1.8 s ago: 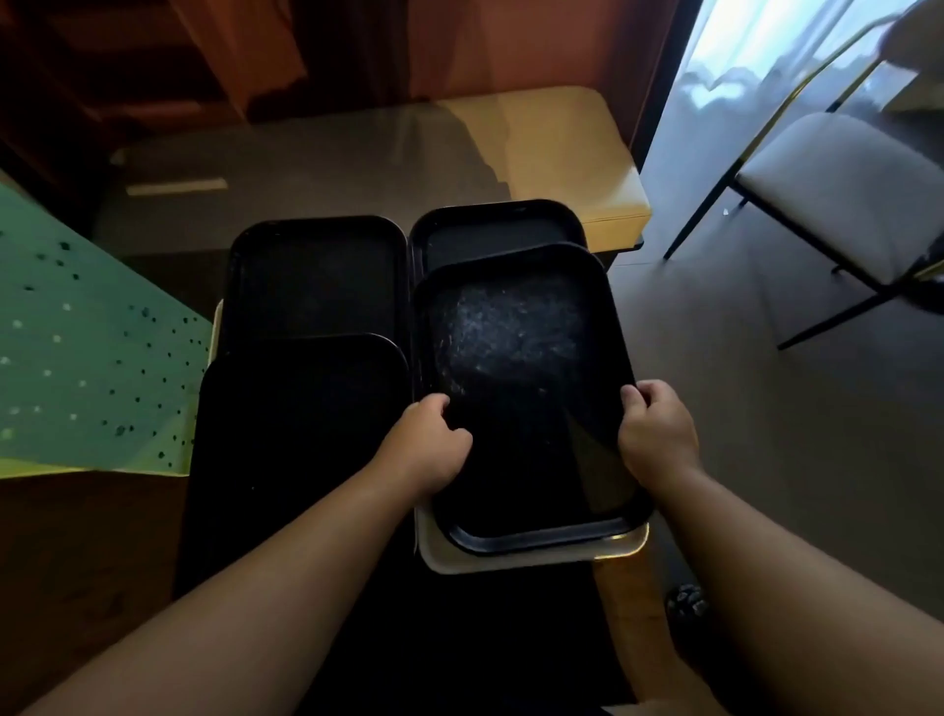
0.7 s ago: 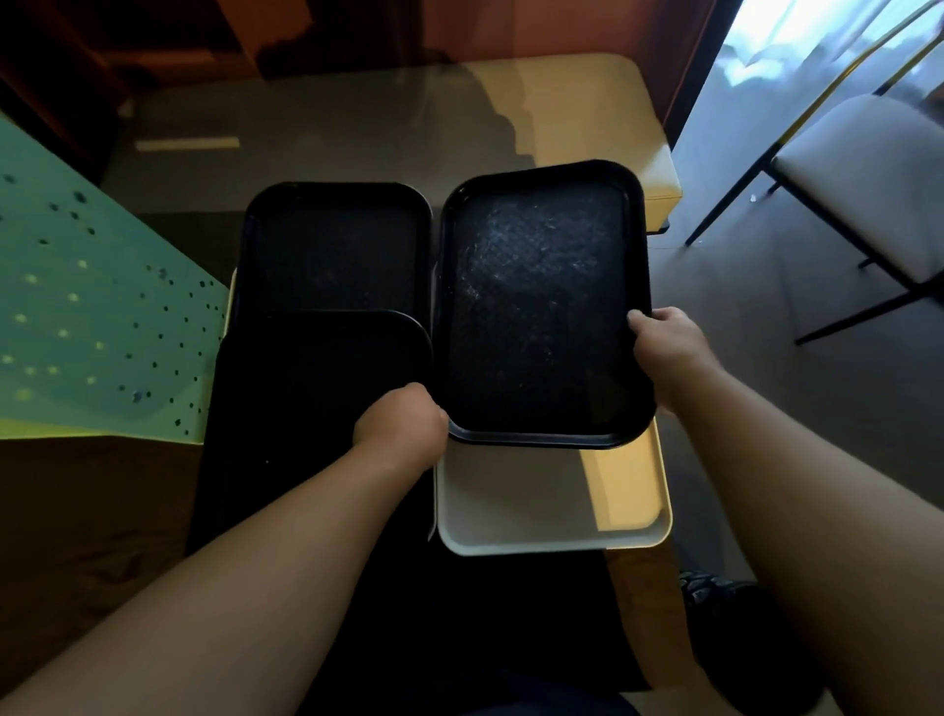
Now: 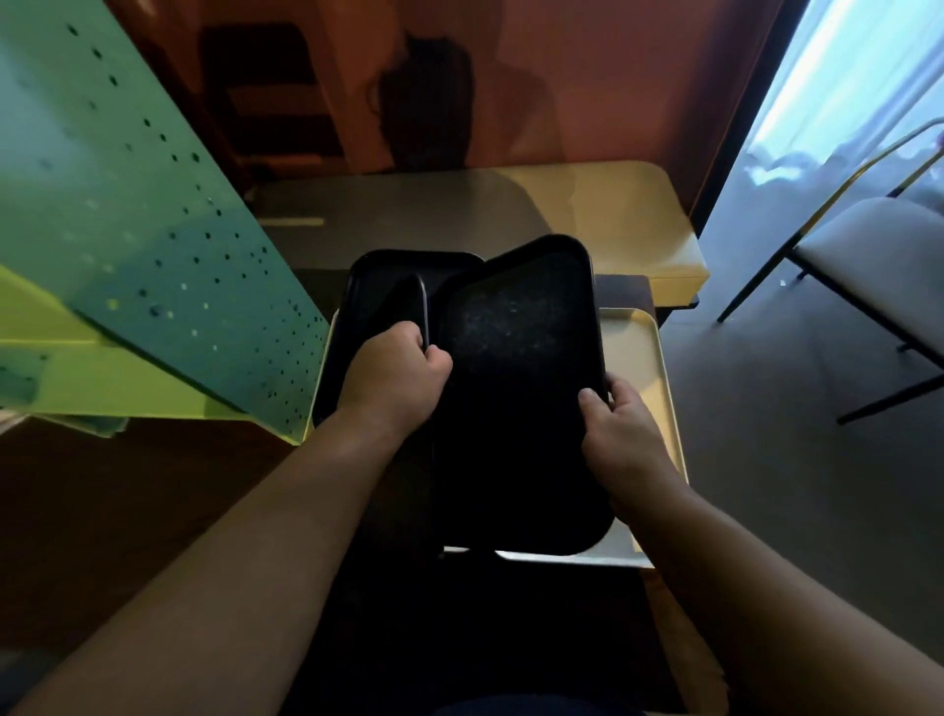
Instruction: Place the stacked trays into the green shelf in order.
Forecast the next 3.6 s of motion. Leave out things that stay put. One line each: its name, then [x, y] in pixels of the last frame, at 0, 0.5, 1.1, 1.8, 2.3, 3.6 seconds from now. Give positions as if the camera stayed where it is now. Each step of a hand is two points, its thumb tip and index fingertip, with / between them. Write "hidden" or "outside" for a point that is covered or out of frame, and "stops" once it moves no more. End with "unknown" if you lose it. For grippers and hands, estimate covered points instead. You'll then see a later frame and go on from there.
scuffed black tray: [519, 396] [488, 395] hidden hidden hidden hidden
black plastic tray: [398, 472] [437, 468] [440, 421] [414, 402] [399, 364] [402, 348]
left hand: [433, 342]/[421, 365] [472, 308]/[459, 322] [427, 260]/[389, 228] [321, 359]/[302, 371] [344, 353]/[307, 343] [354, 343]/[317, 329]
right hand: [586, 390]/[575, 370] [484, 391]/[467, 372] [556, 389]/[517, 387] [509, 381]/[495, 393] [474, 372]/[469, 369] [464, 338]/[467, 344]

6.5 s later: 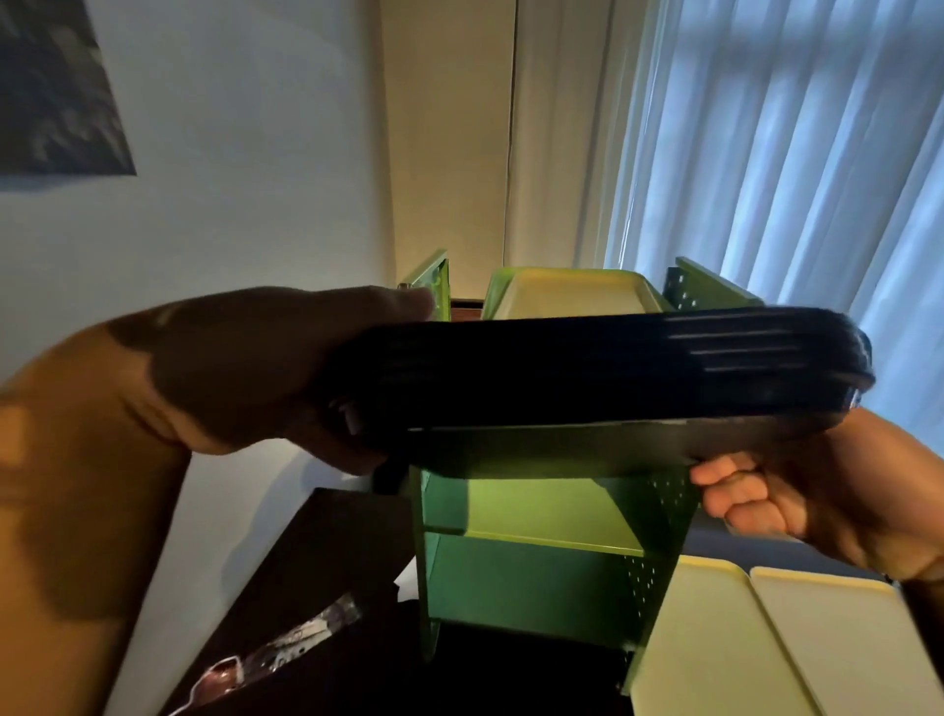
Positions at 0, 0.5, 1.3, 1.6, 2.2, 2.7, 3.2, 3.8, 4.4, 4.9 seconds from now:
black plastic tray: hidden [569, 459] [553, 483] [554, 474] [632, 538] stops
beige tray: [841, 647] [841, 647] [841, 647] [841, 647] [841, 647] outside [898, 685] [710, 683] [696, 679] [690, 678]

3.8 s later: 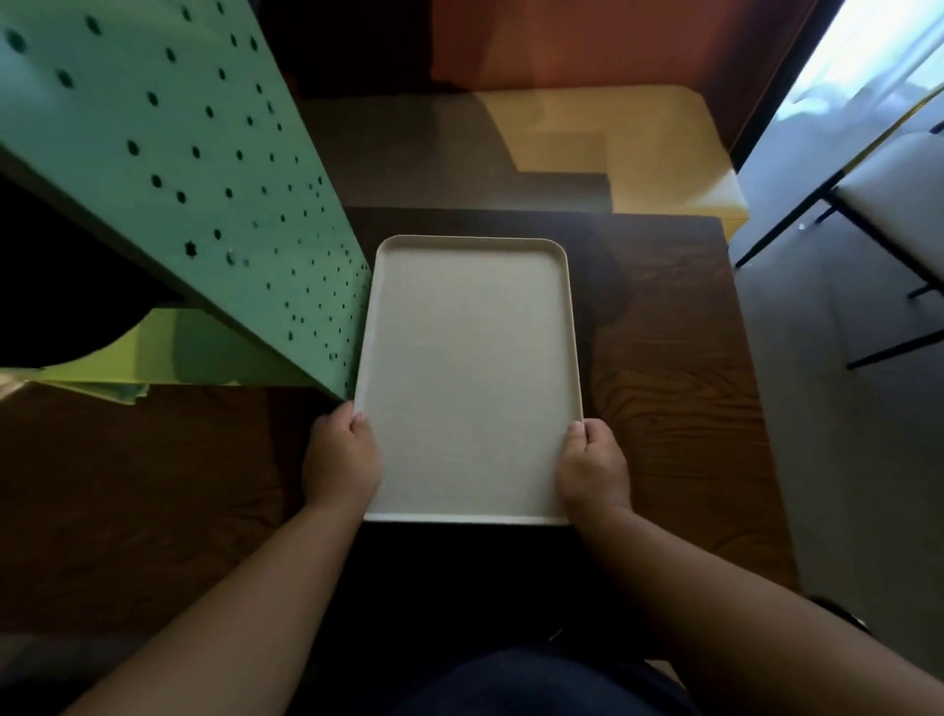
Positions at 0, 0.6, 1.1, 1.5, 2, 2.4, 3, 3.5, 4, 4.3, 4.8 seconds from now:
beige tray: [469, 376] [450, 365] [452, 366] [452, 369] [460, 375] [462, 376] [464, 372] [563, 294] hidden hidden hidden
pale green tray: hidden hidden hidden hidden hidden hidden hidden [551, 343] [509, 355] [376, 450] outside
left hand: [357, 417]/[366, 432] [357, 425]/[361, 416] [346, 423]/[349, 417] [352, 428]/[363, 424] [356, 447]/[372, 422] [361, 449]/[380, 431] [376, 443]/[378, 431] [508, 367]/[447, 287] [446, 264]/[476, 201] [242, 382]/[211, 303] outside
right hand: [578, 420]/[564, 441] [555, 442]/[560, 431] [569, 453]/[573, 428] [566, 454]/[567, 437] [578, 446]/[573, 440] [581, 456]/[574, 437] [576, 447]/[580, 433] [663, 316]/[664, 325] [758, 235]/[682, 138] [326, 403]/[390, 308] unknown

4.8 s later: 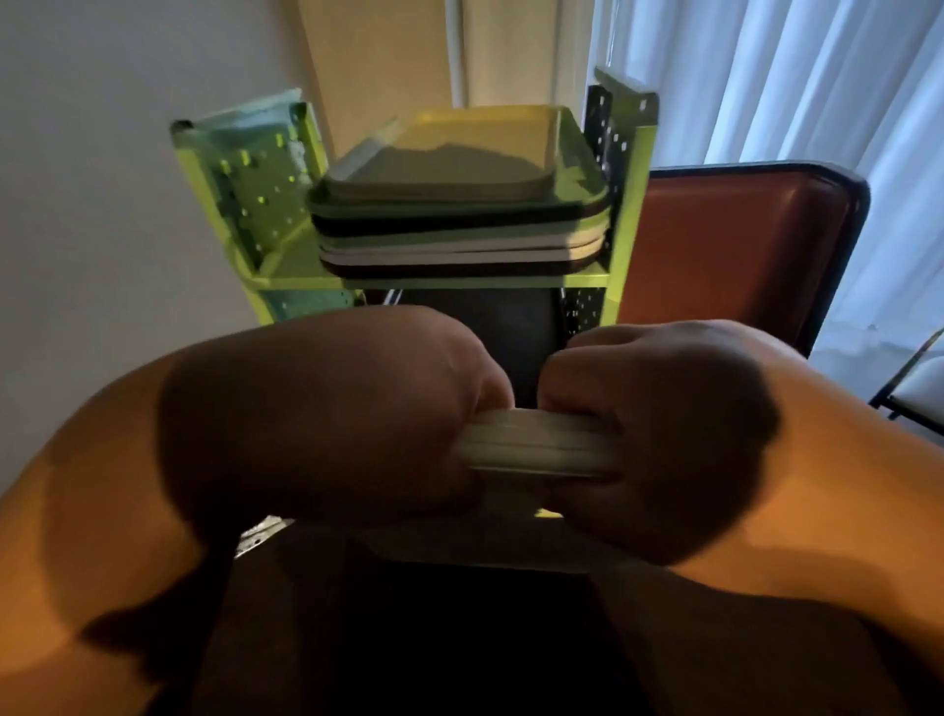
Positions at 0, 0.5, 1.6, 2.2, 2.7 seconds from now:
beige tray: [534, 428] [336, 414] [446, 490] [453, 481] [458, 491]
pale green tray: [494, 509] [371, 440] hidden hidden hidden
left hand: [488, 472]/[481, 433] [361, 449]/[380, 433] [421, 547]/[423, 535] [482, 531]/[479, 519] [636, 516]/[628, 507]

